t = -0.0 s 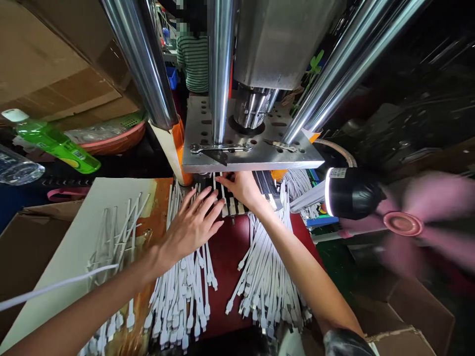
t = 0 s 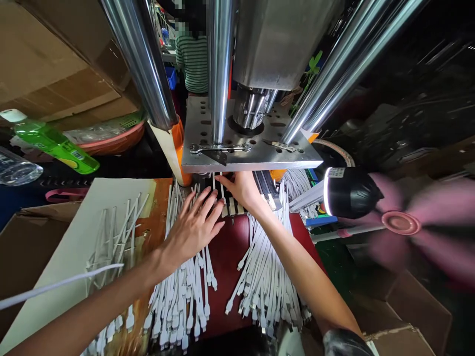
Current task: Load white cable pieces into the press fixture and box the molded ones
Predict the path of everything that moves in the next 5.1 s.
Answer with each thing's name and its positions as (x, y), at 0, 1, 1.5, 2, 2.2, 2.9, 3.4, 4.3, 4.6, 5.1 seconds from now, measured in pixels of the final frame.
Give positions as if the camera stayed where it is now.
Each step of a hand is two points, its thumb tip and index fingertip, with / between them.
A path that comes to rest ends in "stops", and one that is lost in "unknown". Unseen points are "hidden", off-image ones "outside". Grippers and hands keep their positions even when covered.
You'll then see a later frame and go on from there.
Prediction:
short white cable: hidden hidden hidden (208, 297) (212, 288) (230, 320) (230, 315) (240, 189) (229, 182) (229, 181)
short white cable: hidden hidden (273, 252) (222, 287) (222, 307) (236, 323) (238, 302) (250, 190) (239, 188) (239, 184)
left hand: (220, 221)/(223, 203) (190, 233)/(180, 242) (187, 263)/(184, 252) (222, 326)/(194, 265) (225, 336)/(198, 271) (233, 287)/(239, 284) (239, 285)/(236, 288) (231, 182)/(229, 173) (228, 214)/(236, 202) (245, 218)/(239, 194)
right hand: (221, 176)/(223, 179) (251, 230)/(257, 236) (272, 257)/(273, 272) (228, 352)/outside outside (231, 315)/(220, 323) (229, 305)/(239, 332) (239, 184)/(247, 192) (229, 174)/(236, 182) (249, 191)/(237, 186)

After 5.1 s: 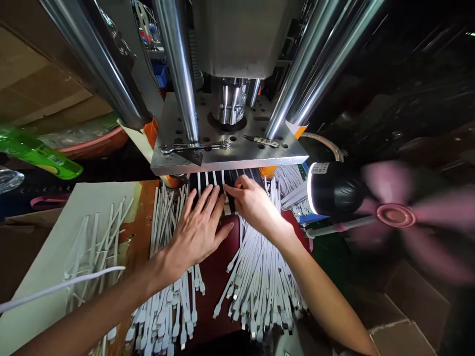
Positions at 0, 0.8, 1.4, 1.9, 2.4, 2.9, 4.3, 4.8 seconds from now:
short white cable: hidden hidden (173, 263) (204, 300) (220, 318) (215, 316) (235, 184) (233, 178)
short white cable: hidden hidden (268, 250) outside (227, 329) (221, 316) (240, 183) (242, 179)
right hand: (234, 188)/(223, 184) (236, 188)/(231, 182) (265, 252)/(266, 252) outside/(219, 347) (219, 313)/(224, 329) (214, 321)/(215, 335) (233, 174)/(234, 181) (249, 180)/(241, 177)

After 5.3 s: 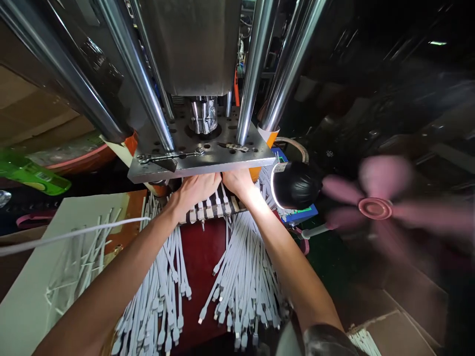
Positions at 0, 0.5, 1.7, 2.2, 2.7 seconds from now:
short white cable: hidden hidden (207, 294) (206, 314) (203, 304)
short white cable: hidden hidden (215, 301) (214, 311) (206, 316)
left hand: (217, 172)/(218, 175) (156, 269)/(149, 284) unknown
right hand: (220, 162)/(220, 163) (244, 257)/(251, 266) (208, 311)/(209, 316) (215, 311)/(203, 322) (202, 313)/(198, 321)

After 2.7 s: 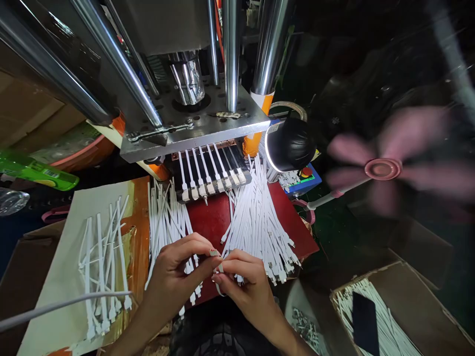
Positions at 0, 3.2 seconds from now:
short white cable: (216, 267) (228, 163)
short white cable: (220, 277) (235, 161)
left hand: (219, 257)/(216, 264) (199, 295)/(200, 307)
right hand: (214, 271)/(211, 278) (285, 261)/(281, 251)

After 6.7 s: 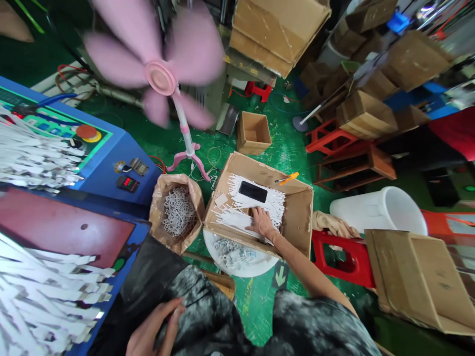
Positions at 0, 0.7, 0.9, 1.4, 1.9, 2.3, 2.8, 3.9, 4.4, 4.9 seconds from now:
bundle of white cables: (241, 222) (238, 222) (237, 222) (237, 222) (237, 222) (239, 222) (242, 218) (345, 206) hidden outside
right hand: (246, 225)/(251, 211) (244, 219)/(250, 210) (243, 218)/(249, 206) (243, 220)/(247, 208) (241, 218)/(248, 207) (247, 235)/(247, 217) (245, 226)/(246, 219) (306, 217)/(304, 220) unknown

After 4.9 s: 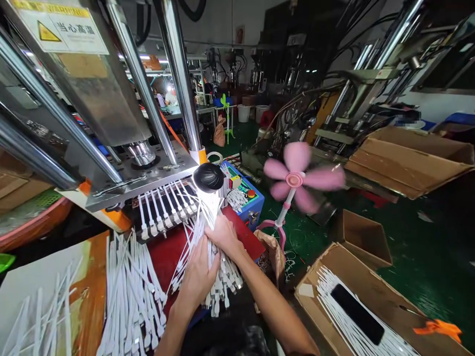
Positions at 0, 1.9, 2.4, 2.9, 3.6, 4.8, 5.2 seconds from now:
bundle of white cables: (211, 229) (201, 244) stops
bunch of molded white cables: hidden (160, 208) (139, 332) (171, 328) (5, 344) (22, 329) (22, 329)
white plastic runner scrap: hidden hidden (141, 286) (272, 219) hidden hidden hidden
left hand: (216, 252)/(210, 231) (118, 303)/(126, 287) unknown

